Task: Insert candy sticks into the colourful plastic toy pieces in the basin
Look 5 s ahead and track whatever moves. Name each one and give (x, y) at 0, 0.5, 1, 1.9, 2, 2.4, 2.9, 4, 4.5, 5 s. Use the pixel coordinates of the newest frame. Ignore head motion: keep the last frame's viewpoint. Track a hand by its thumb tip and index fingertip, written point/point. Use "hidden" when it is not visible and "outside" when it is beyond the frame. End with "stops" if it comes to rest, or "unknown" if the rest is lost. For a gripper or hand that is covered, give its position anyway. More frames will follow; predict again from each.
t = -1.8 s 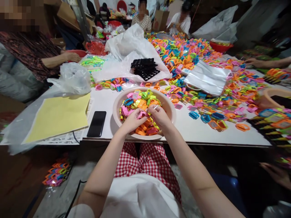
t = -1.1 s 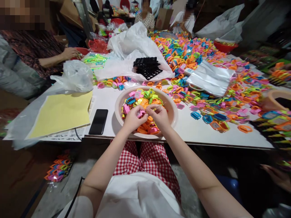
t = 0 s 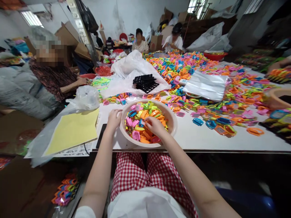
orange plastic toy piece: hidden (144, 124) (126, 115) (136, 118) (136, 118) (137, 119) (138, 120) (138, 121) hidden hidden
pink plastic toy piece: hidden hidden hidden hidden hidden hidden hidden hidden (134, 124) (137, 132)
yellow candy stick: hidden hidden hidden (143, 114) (143, 114) (143, 114) (143, 115) (144, 115) (114, 107) hidden
left hand: (123, 113)/(125, 113) (146, 127)/(148, 118) (130, 114)/(128, 112) (141, 118)/(140, 116) (141, 118)/(139, 116) (141, 119)/(140, 116) (143, 119)/(141, 117) (141, 121)/(140, 119) (113, 108)/(115, 110) (127, 121)/(127, 117)
right hand: (147, 123)/(144, 122) (143, 124)/(142, 122) (132, 126)/(134, 128) (145, 114)/(145, 110) (145, 114)/(145, 109) (144, 111)/(146, 114) (144, 111)/(146, 115) (141, 114)/(142, 116) (135, 137)/(130, 136) (137, 128)/(134, 129)

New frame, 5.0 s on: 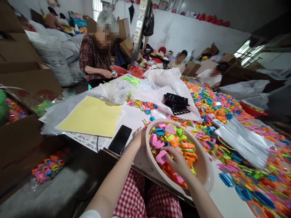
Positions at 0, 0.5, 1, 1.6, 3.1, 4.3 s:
pink plastic toy piece: (161, 157) (172, 151) (148, 145) (165, 141) (165, 144) (144, 121)
yellow candy stick: hidden hidden (148, 124) (183, 140) (180, 142) hidden
left hand: (150, 135)/(150, 130) (177, 153)/(172, 135) (150, 137)/(148, 138) (173, 148)/(169, 133) (173, 147)/(170, 144) (147, 117)/(148, 116)
right hand: (165, 153)/(160, 151) (170, 149)/(172, 145) (151, 140)/(149, 137) (184, 141)/(183, 137) (180, 141)/(179, 143) (162, 147)/(160, 147)

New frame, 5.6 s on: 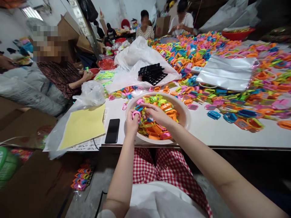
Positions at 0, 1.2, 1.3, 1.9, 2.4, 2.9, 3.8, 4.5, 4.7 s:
pink plastic toy piece: (136, 114) (124, 131) (121, 135) (112, 120) (108, 134) (108, 123) (117, 113) (143, 115) (142, 116)
yellow candy stick: hidden (145, 102) (145, 102) (146, 101) (147, 103) (147, 102) (148, 101) (146, 108) (145, 110)
left hand: (138, 112)/(137, 114) (122, 129)/(122, 130) (121, 132)/(121, 134) (111, 117)/(112, 117) (106, 130)/(108, 129) (107, 122)/(110, 121) (115, 113)/(117, 109) (147, 115)/(147, 116) (145, 116)/(145, 116)
right hand: (145, 110)/(139, 105) (148, 100)/(151, 108) (147, 101)/(150, 108) (146, 102)/(149, 109) (146, 101)/(148, 107) (146, 102)/(150, 108) (148, 102)/(150, 107) (146, 106)/(149, 107) (145, 107)/(148, 109)

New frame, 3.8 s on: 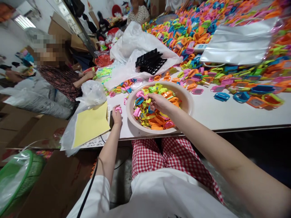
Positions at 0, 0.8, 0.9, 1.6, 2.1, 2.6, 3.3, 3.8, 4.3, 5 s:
pink plastic toy piece: (118, 110) (143, 108) (142, 109) (145, 110) (146, 111) (147, 111) (146, 111) (146, 110) (145, 109) (140, 110)
yellow candy stick: (145, 93) (144, 101) (143, 102) (142, 102) (143, 103) (146, 103) (145, 102) (144, 103) stops
left hand: (117, 109)/(118, 106) (146, 107)/(146, 108) (145, 108)/(145, 109) (147, 110)/(146, 110) (147, 110)/(148, 110) (148, 111)/(148, 110) (147, 112)/(148, 112) (147, 109)/(148, 109) (146, 108)/(147, 109) (145, 107)/(145, 109)
right hand: (145, 94)/(148, 99) (143, 99)/(147, 99) (141, 100)/(146, 101) (140, 101)/(147, 102) (139, 101)/(148, 102) (141, 101)/(149, 103) (145, 100)/(150, 103) (143, 98)/(149, 102) (142, 98)/(149, 101) (141, 102)/(142, 103)

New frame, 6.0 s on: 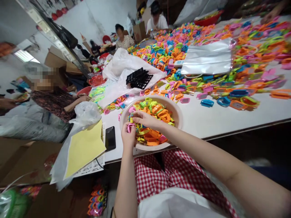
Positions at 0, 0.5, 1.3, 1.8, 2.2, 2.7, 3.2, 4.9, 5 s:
pink plastic toy piece: (130, 127) (113, 118) hidden hidden (119, 118) stops
blue plastic toy piece: hidden hidden (127, 111) (127, 111) (121, 109) (110, 103) (116, 127) (130, 122) (131, 122)
left hand: (134, 125)/(132, 127) (115, 118)/(115, 116) (120, 112)/(123, 111) (127, 110)/(131, 107) unknown
right hand: (132, 117)/(131, 118) (142, 126)/(141, 129) (140, 125)/(143, 128) (138, 129)/(140, 133) (140, 141)/(138, 143) (143, 138)/(145, 139) (143, 135)/(143, 134) (134, 115)/(137, 116) (135, 115)/(137, 115)

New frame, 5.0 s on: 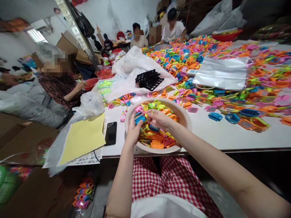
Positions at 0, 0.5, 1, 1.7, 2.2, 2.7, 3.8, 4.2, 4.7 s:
blue plastic toy piece: (140, 119) (143, 125) (141, 124) (139, 126) (140, 126) (129, 121) (119, 122) stops
pink plastic toy piece: hidden hidden hidden hidden hidden hidden (137, 126) (132, 119) (131, 119)
yellow candy stick: (146, 114) (147, 116) (146, 117) (146, 119) (145, 118) (133, 114) hidden hidden hidden
left hand: (144, 119)/(138, 110) (149, 127)/(145, 120) (147, 124)/(145, 122) (145, 124)/(144, 121) (144, 124)/(143, 120) (131, 118)/(130, 117) (137, 126)/(138, 126) (139, 119)/(131, 111) (131, 115)/(130, 112)
right hand: (147, 113)/(147, 114) (147, 115)/(149, 115) (145, 119)/(146, 118) (142, 122)/(145, 120) (142, 122)/(144, 119) (142, 122)/(140, 113) (143, 125)/(139, 124) (141, 132)/(144, 131) (139, 124)/(139, 124)

